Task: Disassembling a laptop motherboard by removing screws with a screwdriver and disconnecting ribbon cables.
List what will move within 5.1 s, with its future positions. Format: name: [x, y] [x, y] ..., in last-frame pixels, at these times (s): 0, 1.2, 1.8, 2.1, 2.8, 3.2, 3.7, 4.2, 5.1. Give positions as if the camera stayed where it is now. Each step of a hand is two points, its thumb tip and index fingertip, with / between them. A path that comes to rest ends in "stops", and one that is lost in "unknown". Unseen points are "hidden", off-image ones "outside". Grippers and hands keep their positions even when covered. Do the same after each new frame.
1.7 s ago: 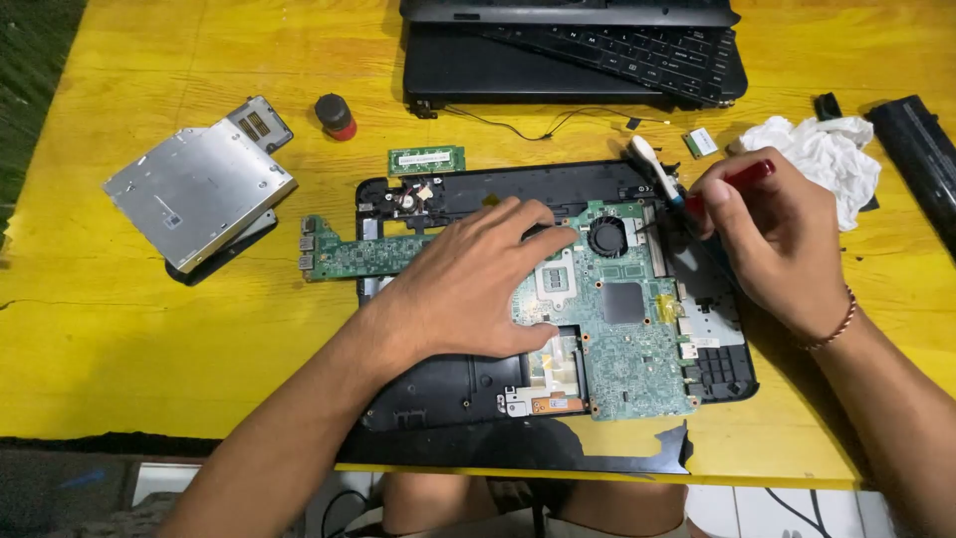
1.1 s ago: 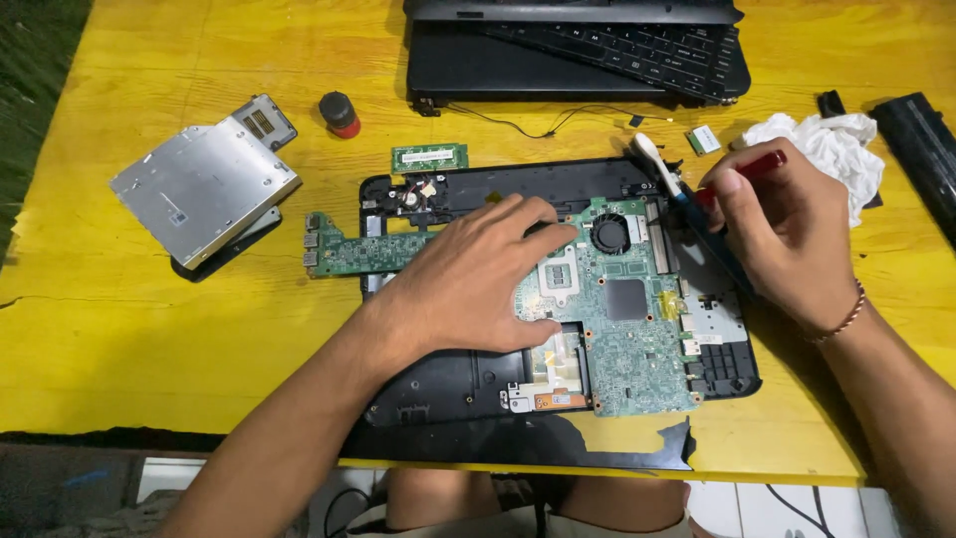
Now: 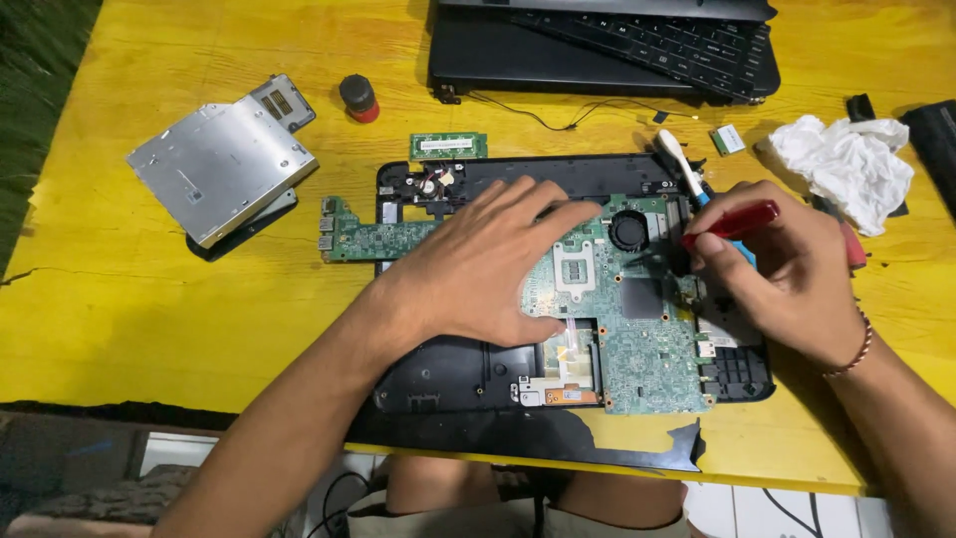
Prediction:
red-handled screwdriver: [710, 233] [643, 289] [643, 289] [645, 289] [645, 288] [660, 279] [652, 283] stops
left hand: [561, 335]/[593, 209] [552, 331]/[579, 210] stops
right hand: [701, 235]/[698, 232] [646, 294]/[623, 290] [648, 291]/[628, 292] [647, 292]/[627, 291] [646, 292]/[626, 291] [658, 284]/[655, 277] [655, 289]/[649, 285] [648, 293]/[644, 287] [647, 290]/[646, 283]

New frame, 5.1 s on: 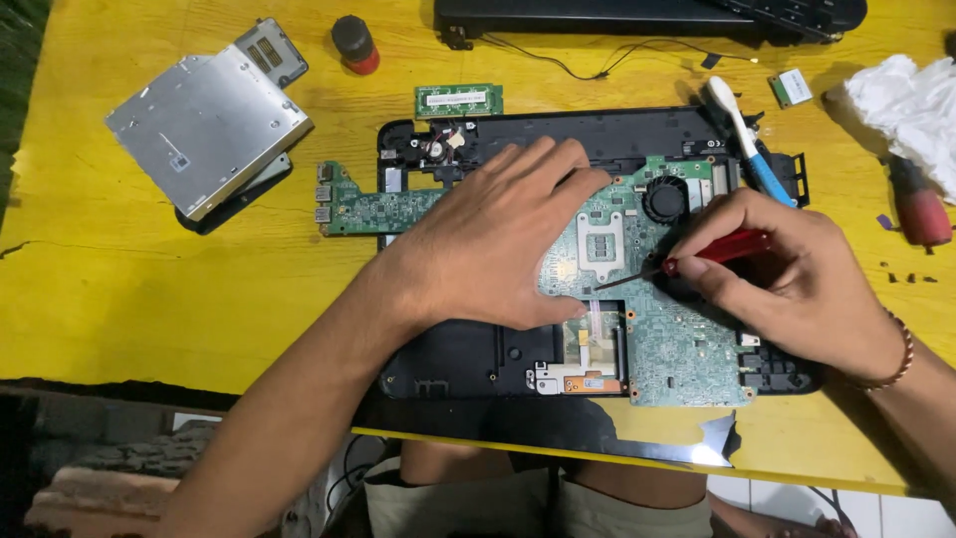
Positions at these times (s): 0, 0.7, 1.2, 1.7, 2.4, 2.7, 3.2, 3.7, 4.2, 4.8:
red-handled screwdriver: [684, 263] [693, 258] [663, 246] [665, 247] [662, 250] [666, 248] [667, 248] [667, 250] [699, 228] [720, 222]
left hand: [581, 317]/[603, 179] [571, 316]/[607, 178] [566, 317]/[603, 178] [568, 316]/[603, 179] [571, 319]/[605, 178] [571, 319]/[604, 179] [569, 318]/[605, 177] [568, 316]/[607, 175] [565, 317]/[604, 179] [597, 253]/[612, 171]
right hand: [685, 268]/[684, 260] [694, 261]/[708, 251] [663, 252]/[661, 240] [665, 246]/[667, 239] [660, 251]/[665, 240] [663, 248]/[664, 239] [665, 249]/[668, 242] [662, 254]/[666, 244] [702, 228]/[703, 219] [715, 225]/[725, 209]

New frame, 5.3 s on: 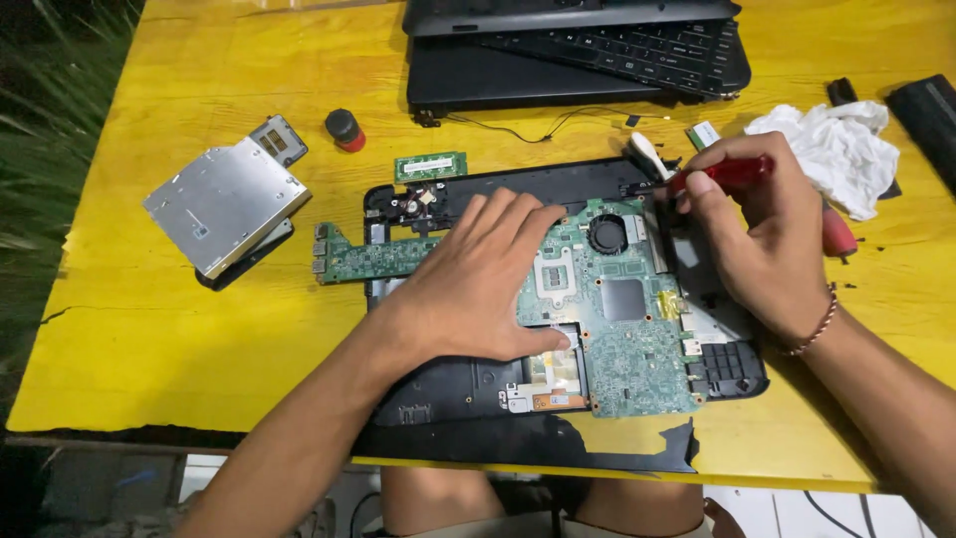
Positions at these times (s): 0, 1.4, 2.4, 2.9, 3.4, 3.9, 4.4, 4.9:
red-handled screwdriver: [702, 179] [702, 173] [726, 198] [694, 214] [679, 234] [710, 193] [690, 237] [651, 292]
green motherboard with cooling fan: [556, 278] [544, 238] [579, 173] [540, 220] [527, 240] [528, 248] stops
left hand: [566, 348]/[562, 214] [558, 296]/[554, 179] [499, 167]/[523, 160] [470, 188]/[495, 154] [535, 242]/[523, 203] [547, 283]/[523, 214] stops
right hand: [695, 177]/[703, 165] [671, 200]/[662, 193] [669, 209]/[710, 223] [645, 231]/[658, 229] [630, 249]/[655, 247] [664, 209]/[679, 201] [680, 232]/[658, 243] [634, 305]/[622, 301]

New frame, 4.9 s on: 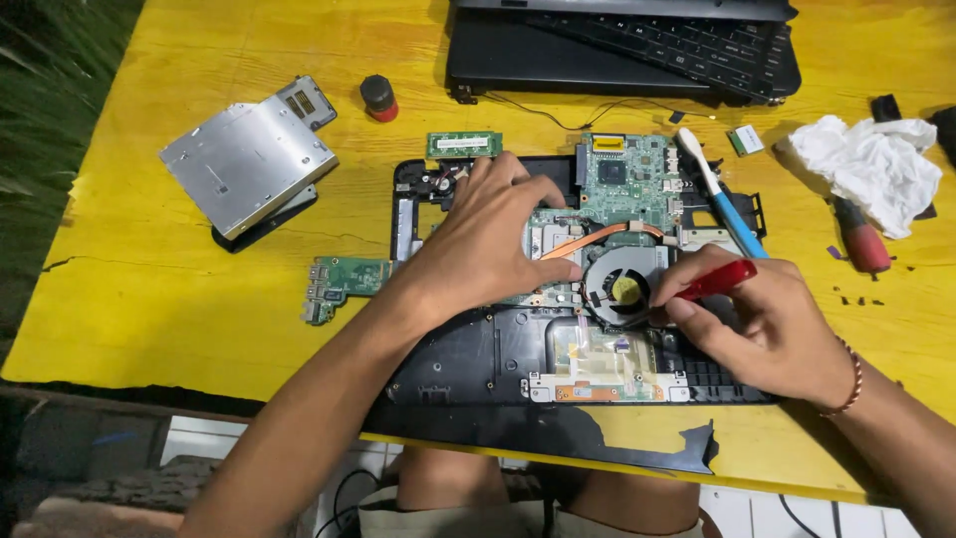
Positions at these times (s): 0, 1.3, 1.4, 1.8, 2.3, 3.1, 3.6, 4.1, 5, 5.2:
red-handled screwdriver: [692, 293] [683, 304] [681, 305] [681, 301] [677, 309] [667, 322] [673, 309] [677, 310] [656, 329] [658, 324]
right hand: [672, 305]/[658, 300] [663, 310]/[650, 315] [660, 311]/[650, 315] [659, 311]/[649, 315] [655, 322]/[647, 322] [646, 337]/[633, 328] [654, 321]/[643, 318] [653, 323]/[646, 319] [636, 348]/[633, 330] [635, 346]/[636, 333]

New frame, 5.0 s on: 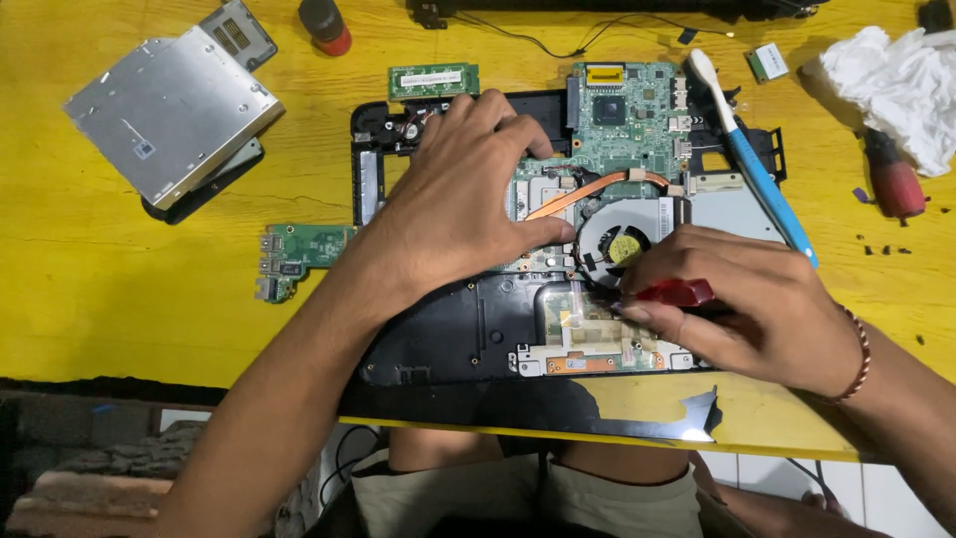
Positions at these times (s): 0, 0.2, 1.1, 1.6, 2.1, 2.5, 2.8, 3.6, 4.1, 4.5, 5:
red-handled screwdriver: [660, 296] [662, 290] [684, 263] [734, 213] [720, 215] [715, 214] [728, 210] [700, 262] [689, 280] [692, 273] [694, 273]
left hand: [569, 239]/[547, 156] [568, 237]/[547, 157] [569, 240]/[548, 159] [509, 99]/[517, 99] [403, 128]/[434, 96] [438, 120]/[440, 117] [435, 122]/[439, 116] stops
right hand: [637, 319]/[633, 297] [636, 316]/[636, 300] [654, 286]/[646, 265] [697, 227]/[685, 226] [694, 225]/[683, 221] [685, 227]/[679, 224] [698, 222]/[685, 219] [674, 269]/[665, 278] [655, 293]/[655, 296] [666, 286]/[666, 281] [665, 285]/[674, 283]

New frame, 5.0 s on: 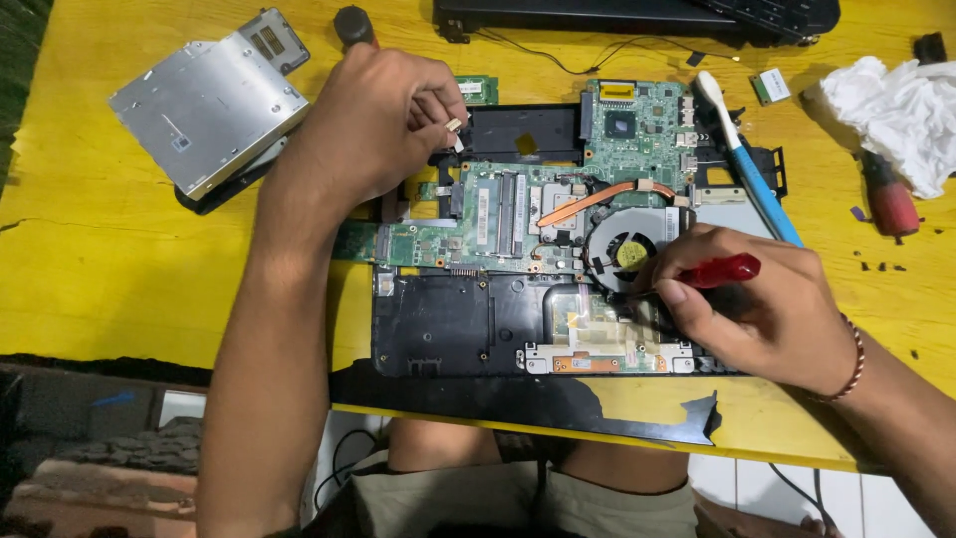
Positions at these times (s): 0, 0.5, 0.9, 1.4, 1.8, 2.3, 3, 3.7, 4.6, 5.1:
red-handled screwdriver: [696, 278] [685, 286] [692, 278] [683, 314] [674, 305] [683, 292] [674, 297] [683, 285] [705, 280] [749, 243]
right hand: [669, 289]/[677, 287] [656, 298]/[661, 290] [665, 288]/[675, 292] [646, 316]/[664, 321] [643, 309]/[671, 313] [656, 303]/[669, 306] [646, 309]/[668, 310] [657, 295]/[660, 291] [674, 284]/[677, 281] [714, 241]/[716, 229]

